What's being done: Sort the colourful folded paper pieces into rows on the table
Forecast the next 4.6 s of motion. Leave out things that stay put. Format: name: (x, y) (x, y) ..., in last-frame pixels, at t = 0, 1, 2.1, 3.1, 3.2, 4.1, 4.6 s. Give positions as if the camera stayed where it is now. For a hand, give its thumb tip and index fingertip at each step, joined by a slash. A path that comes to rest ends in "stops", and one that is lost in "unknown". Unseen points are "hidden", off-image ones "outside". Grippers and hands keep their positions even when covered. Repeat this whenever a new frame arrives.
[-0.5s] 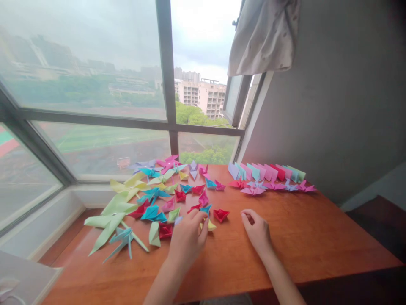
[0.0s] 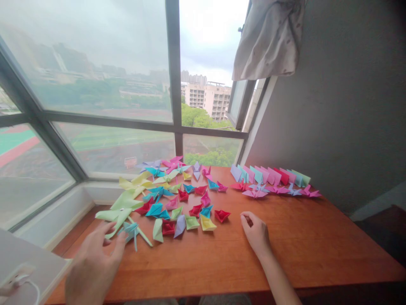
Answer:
pale blue paper crane: (131, 230) (212, 253) (214, 238) (273, 195) stops
left hand: (122, 233)/(117, 225) (205, 256)/(207, 247) (211, 246)/(209, 255) (214, 250)/(213, 262) (214, 251)/(214, 261) (206, 240)/(208, 244) (155, 190)/(154, 186)
right hand: (243, 217)/(240, 218) (216, 263)/(212, 255) (218, 258)/(215, 253) (277, 200)/(277, 202) (276, 199)/(276, 200) (247, 206)/(247, 213) (246, 210)/(245, 216)

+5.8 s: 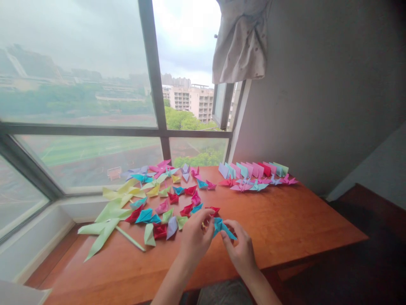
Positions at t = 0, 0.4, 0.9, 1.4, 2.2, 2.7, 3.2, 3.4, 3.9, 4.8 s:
bright blue paper crane: (219, 226) (218, 227) (212, 225) (217, 219) (271, 186) stops
left hand: (212, 219)/(215, 215) (213, 229)/(213, 235) (205, 228)/(202, 237) (208, 230)/(205, 241) (211, 234)/(209, 244) (211, 234)/(210, 245) (211, 235)/(210, 245) (211, 232)/(210, 242) (195, 184)/(196, 185) (192, 168)/(193, 169)
right hand: (223, 234)/(221, 227) (226, 225)/(223, 228) (235, 219)/(233, 218) (224, 223)/(224, 231) (277, 191)/(277, 193) (274, 190)/(274, 192) unknown

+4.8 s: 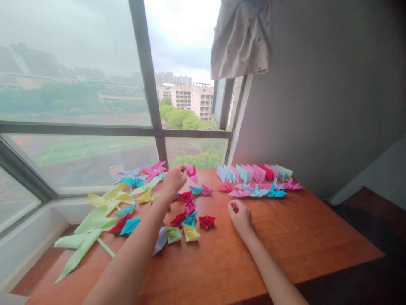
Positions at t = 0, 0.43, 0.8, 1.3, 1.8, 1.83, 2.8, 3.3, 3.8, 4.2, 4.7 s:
magenta paper crane: (192, 174) (204, 210) (208, 242) (206, 246) (205, 256) (206, 255) (221, 232) (269, 205) (293, 191) stops
left hand: (186, 172)/(187, 173) (197, 205)/(200, 207) (204, 229)/(206, 229) (204, 257)/(205, 266) (203, 264)/(204, 272) (202, 263)/(203, 272) (203, 258)/(203, 274) (203, 261)/(202, 276) (206, 260)/(201, 279) stops
right hand: (230, 206)/(228, 208) (227, 206)/(223, 211) (215, 228)/(215, 237) (217, 236)/(214, 244) (220, 239)/(222, 249) (221, 239)/(223, 248) (231, 234)/(231, 238) unknown

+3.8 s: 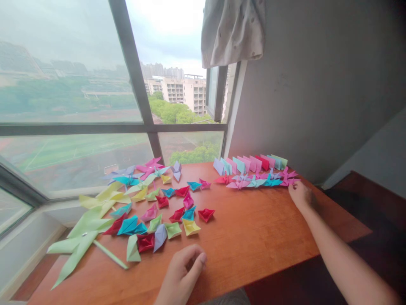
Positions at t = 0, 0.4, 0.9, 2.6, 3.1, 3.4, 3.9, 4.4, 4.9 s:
lavender paper crane: (177, 171) (177, 171) (177, 171) (179, 177) (220, 195) (221, 213) (209, 233) (202, 234) (199, 232)
left hand: (207, 253)/(203, 271) (207, 254)/(203, 271) (206, 254)/(203, 272) (186, 167)/(183, 163) (214, 207)/(218, 210) (215, 229)/(223, 226) (206, 241)/(207, 247) (196, 241)/(196, 248) (198, 244)/(201, 236)
right hand: (291, 186)/(291, 186) (288, 185)/(289, 184) (264, 188)/(263, 188) (223, 199)/(222, 202) (226, 194)/(222, 203) (220, 211)/(220, 218) (217, 225)/(214, 222) (222, 219)/(222, 218) (208, 238)/(208, 230)

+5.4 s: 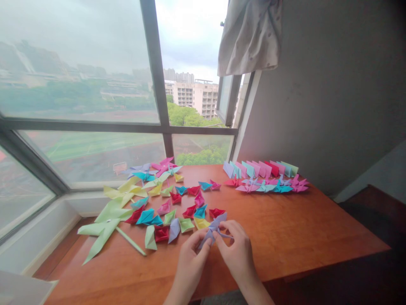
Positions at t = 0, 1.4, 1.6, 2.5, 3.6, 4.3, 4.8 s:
lavender paper crane: (213, 229) (217, 232) (214, 230) (229, 218) (243, 195) stops
left hand: (214, 240)/(216, 232) (212, 238)/(210, 245) (210, 236)/(209, 243) (212, 237)/(213, 246) (213, 241)/(214, 248) (214, 241)/(215, 248) (189, 216)/(191, 216)
right hand: (217, 233)/(218, 230) (233, 222)/(231, 222) (239, 223)/(237, 221) (235, 227)/(236, 234) (245, 199)/(248, 203) (245, 205)/(246, 210) (235, 216)/(235, 223)

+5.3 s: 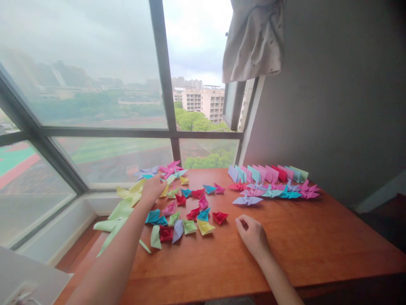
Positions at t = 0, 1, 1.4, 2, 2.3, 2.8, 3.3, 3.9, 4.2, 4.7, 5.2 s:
light green paper crane: (166, 181) (223, 219) (225, 233) (220, 236) (214, 230) (235, 223) (272, 208) (268, 201) stops
left hand: (168, 179)/(167, 180) (219, 233)/(226, 231) (215, 238)/(216, 238) (212, 242)/(210, 252) (207, 238)/(207, 248) (214, 246)/(212, 255) stops
right hand: (238, 220)/(238, 227) (229, 222)/(226, 224) (233, 226)/(229, 232) (240, 224)/(240, 221) (230, 235)/(228, 236) (243, 228)/(242, 232) (279, 214)/(280, 217) (271, 206)/(273, 209) (269, 204)/(271, 208) (268, 204)/(269, 207) (267, 209)/(268, 214)

